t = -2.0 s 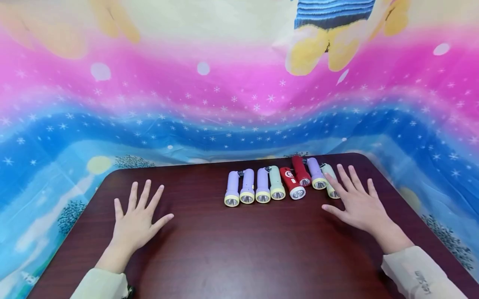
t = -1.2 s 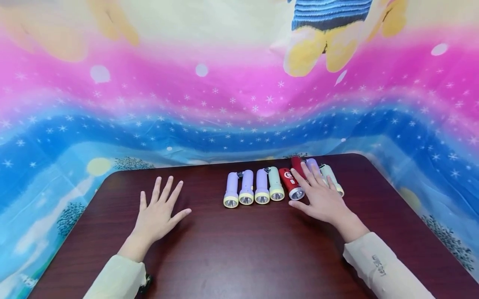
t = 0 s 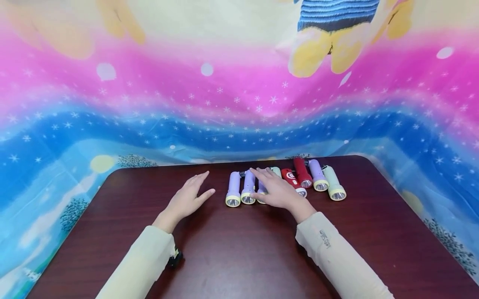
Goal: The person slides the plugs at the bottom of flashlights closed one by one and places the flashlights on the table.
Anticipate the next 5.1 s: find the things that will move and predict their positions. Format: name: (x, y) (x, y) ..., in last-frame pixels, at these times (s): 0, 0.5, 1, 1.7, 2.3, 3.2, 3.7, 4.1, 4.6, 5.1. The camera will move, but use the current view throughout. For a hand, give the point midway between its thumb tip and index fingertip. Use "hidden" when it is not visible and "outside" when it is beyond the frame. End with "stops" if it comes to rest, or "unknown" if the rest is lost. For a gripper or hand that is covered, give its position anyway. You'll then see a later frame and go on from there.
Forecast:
left hand: (213, 182) (219, 179) (226, 178) (233, 179) (234, 180) (233, 177) (233, 173) (235, 175) (237, 179) (240, 183)
right hand: (253, 183) (242, 184) (240, 183) (239, 182) (237, 182) (239, 177) (239, 173) (241, 175) (244, 180) (247, 184)

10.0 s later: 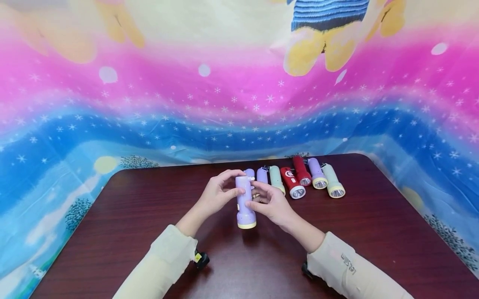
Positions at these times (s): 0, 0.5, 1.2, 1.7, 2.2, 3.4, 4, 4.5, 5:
purple flashlight with yellow rim: (245, 202) (243, 201) (243, 202) (241, 203) (238, 206) (211, 208) (197, 213) (192, 217) (191, 221)
left hand: (247, 183) (245, 182) (244, 184) (242, 185) (237, 189) (212, 190) (201, 195) (197, 199) (197, 203)
right hand: (250, 193) (250, 192) (250, 193) (246, 197) (242, 203) (217, 207) (204, 216) (199, 221) (199, 225)

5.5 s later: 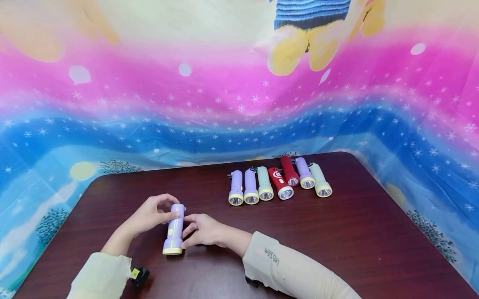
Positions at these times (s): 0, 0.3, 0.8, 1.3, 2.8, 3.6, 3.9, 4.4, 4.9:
left hand: (181, 210) (180, 211) (181, 211) (182, 213) (178, 219) (178, 218) stops
right hand: (183, 234) (183, 234) (183, 234) (182, 235) (231, 203) (241, 183) (240, 179) stops

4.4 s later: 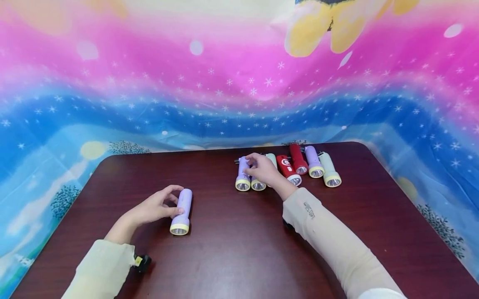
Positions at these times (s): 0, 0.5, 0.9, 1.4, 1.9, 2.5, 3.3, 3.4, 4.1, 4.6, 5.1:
purple flashlight with yellow rim: (243, 174) (243, 174) (243, 173) (235, 176) (234, 176) (233, 176) (234, 172) stops
right hand: (247, 164) (245, 164) (244, 164) (236, 168) (232, 168) (232, 168) (234, 164) stops

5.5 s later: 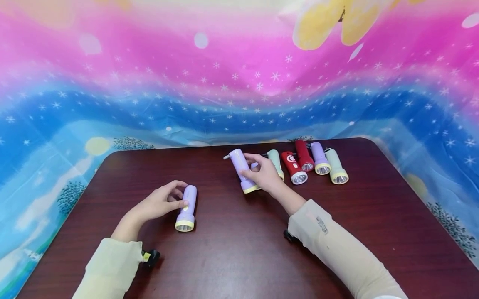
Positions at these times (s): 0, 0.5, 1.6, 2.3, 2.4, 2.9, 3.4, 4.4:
purple flashlight with yellow rim: (243, 171) (248, 174) (254, 179) stops
left hand: (190, 195) (188, 190) (217, 177) (237, 167) (240, 167) (250, 166) stops
right hand: (245, 163) (249, 165) (258, 170) stops

